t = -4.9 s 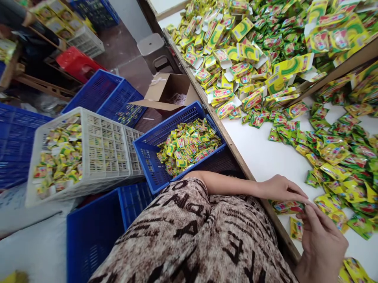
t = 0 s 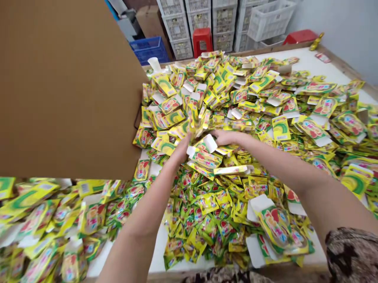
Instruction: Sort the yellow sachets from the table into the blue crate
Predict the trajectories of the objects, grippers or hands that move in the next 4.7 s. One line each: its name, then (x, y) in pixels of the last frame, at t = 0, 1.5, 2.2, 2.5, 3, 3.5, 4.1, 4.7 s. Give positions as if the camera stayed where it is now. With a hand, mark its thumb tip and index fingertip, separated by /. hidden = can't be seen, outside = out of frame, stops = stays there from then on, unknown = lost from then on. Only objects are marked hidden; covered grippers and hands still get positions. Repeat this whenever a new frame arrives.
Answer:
small yellow carton: hidden (192, 218) (192, 218) (192, 218) (187, 208) (211, 263) (213, 278) outside
yellow sachets: hidden hidden (224, 252) (223, 247) (233, 240) (244, 247) (218, 255) hidden
left hand: (187, 134)/(196, 137) (199, 241)/(200, 230) (216, 254)/(211, 237) (221, 265)/(215, 246) (207, 204)/(188, 185) (209, 262)/(208, 240) (220, 279)/(220, 261) (206, 274)/(216, 270)
right hand: (207, 149)/(200, 139) (246, 243)/(241, 229) (222, 261)/(229, 246) (222, 255)/(228, 235) (231, 246)/(230, 235) (235, 256)/(237, 241) (221, 270)/(214, 268) (219, 278)/(215, 262)

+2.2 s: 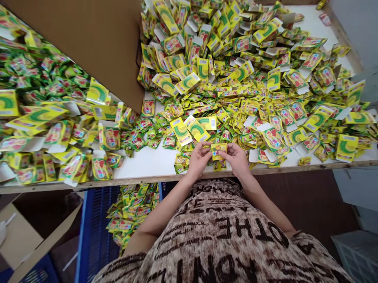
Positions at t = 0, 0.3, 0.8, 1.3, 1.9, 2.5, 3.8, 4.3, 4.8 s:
small yellow carton: (197, 129) (197, 129) (192, 128) (211, 152) (212, 161) (211, 163) (213, 163) (150, 195) hidden
yellow sachets: (219, 151) (219, 149) (225, 153) (235, 139) (215, 151) hidden hidden hidden hidden
left hand: (214, 151)/(210, 146) (217, 154)/(213, 149) (208, 127)/(192, 114) (209, 153)/(208, 146) (216, 164)/(216, 159) (207, 160)/(213, 163) (211, 168)/(217, 163) (151, 190)/(151, 182) unknown
right hand: (218, 153)/(223, 150) (218, 153)/(222, 147) (223, 155)/(223, 152) (228, 143)/(230, 139) (217, 159)/(212, 158) (216, 159)/(213, 156) (224, 148)/(219, 145) (227, 139)/(224, 131) (228, 138)/(228, 131)

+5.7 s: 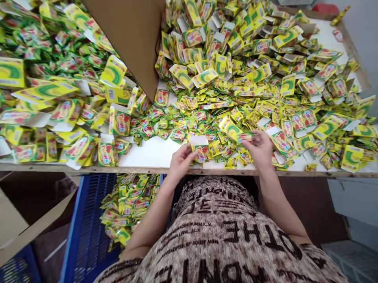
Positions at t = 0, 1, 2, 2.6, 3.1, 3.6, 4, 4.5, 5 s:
small yellow carton: (200, 149) (221, 155) (222, 158) (223, 160) stops
green and yellow sachets: (246, 138) (251, 139) (224, 147) (222, 148) (221, 149) hidden hidden hidden hidden
left hand: (197, 151)/(195, 143) (220, 161)/(219, 157) (223, 154)/(224, 151) (222, 154)/(227, 150) (225, 156)/(228, 150) (229, 158)/(229, 155) (226, 160)/(229, 154) (224, 153)/(224, 147) (224, 161)/(226, 156)
right hand: (239, 141)/(247, 134) (242, 144)/(247, 136) (227, 149)/(221, 144) (231, 150)/(223, 150) (228, 152)/(223, 153) (225, 160)/(224, 160) (230, 159)/(229, 157) (227, 154)/(226, 151) (229, 157)/(226, 157)

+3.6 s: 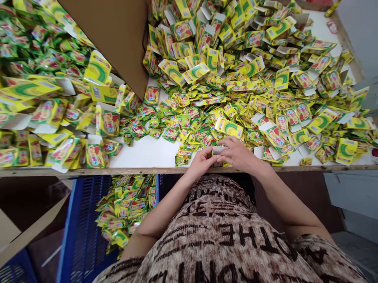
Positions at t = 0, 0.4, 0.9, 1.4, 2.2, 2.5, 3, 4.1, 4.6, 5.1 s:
small yellow carton: (229, 128) (229, 128) (229, 128) (229, 128) (229, 128) (229, 128) (229, 128) (237, 128) (224, 156) (227, 159)
yellow sachets: hidden hidden hidden hidden (230, 158) (233, 151) (223, 147) (245, 155) (241, 153) (237, 152)
left hand: (222, 156)/(223, 152) (219, 157)/(223, 151) (218, 150)/(218, 145) (218, 159)/(220, 154) (139, 199)/(130, 204) (179, 152)/(179, 154) (208, 140)/(203, 136) (230, 134)/(237, 128) (228, 156)/(220, 144) (232, 157)/(229, 150)
right hand: (219, 157)/(218, 158) (223, 157)/(224, 155) (221, 151)/(220, 148) (223, 155)/(220, 154) (227, 162)/(226, 156) (230, 152)/(230, 147) (225, 154)/(223, 143) (243, 157)/(244, 156) unknown

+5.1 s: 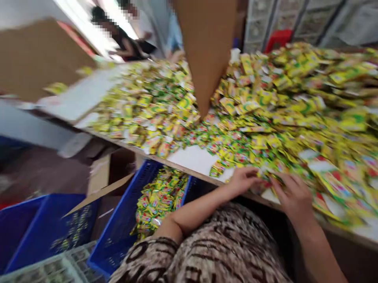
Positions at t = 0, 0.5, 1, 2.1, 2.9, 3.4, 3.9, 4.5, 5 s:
small yellow carton: (260, 182) (262, 181) (263, 189) (260, 192) hidden hidden hidden hidden hidden
small yellow carton: (254, 129) (254, 129) (254, 129) (254, 129) (254, 129) (254, 129) (254, 129) (255, 129) (247, 164)
yellow sachets: (274, 179) (267, 175) hidden hidden hidden hidden hidden hidden hidden
green sachets: hidden hidden hidden hidden (243, 157) (232, 162) (245, 164) (272, 161) (274, 159)
left hand: (266, 184)/(265, 177) (267, 188)/(263, 182) (264, 187)/(266, 181) (256, 196)/(266, 193) (163, 193)/(162, 192) (223, 164)/(218, 166) (239, 164)/(236, 164) (262, 132)/(256, 128) (246, 172)/(246, 158)
right hand: (273, 181)/(269, 175) (268, 179)/(265, 182) (264, 188)/(263, 185) (267, 198)/(264, 192) (240, 159)/(241, 154) (227, 165)/(230, 159) (239, 166)/(247, 161) (266, 161)/(265, 163) (268, 161)/(268, 158)

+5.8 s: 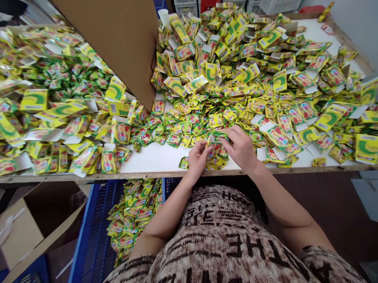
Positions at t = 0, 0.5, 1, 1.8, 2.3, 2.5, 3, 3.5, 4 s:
small yellow carton: (211, 149) (210, 155) (211, 156) (209, 156) (206, 157) (207, 158) (206, 157) (209, 154) (205, 157)
green sachets: (220, 136) (213, 149) hidden hidden hidden hidden hidden hidden hidden
left hand: (213, 147)/(209, 144) (214, 155)/(212, 150) (213, 157)/(213, 152) (208, 152)/(207, 146) (207, 156)/(204, 152) (209, 159)/(209, 151) (206, 156)/(206, 147) (210, 159)/(206, 145) (205, 156)/(207, 150)
right hand: (222, 139)/(217, 135) (218, 151)/(215, 151) (212, 157)/(210, 154) (211, 151)/(210, 148) (210, 154)/(207, 152) (212, 156)/(209, 154) (209, 157)/(208, 154) (211, 151)/(211, 152) (207, 156)/(206, 154)

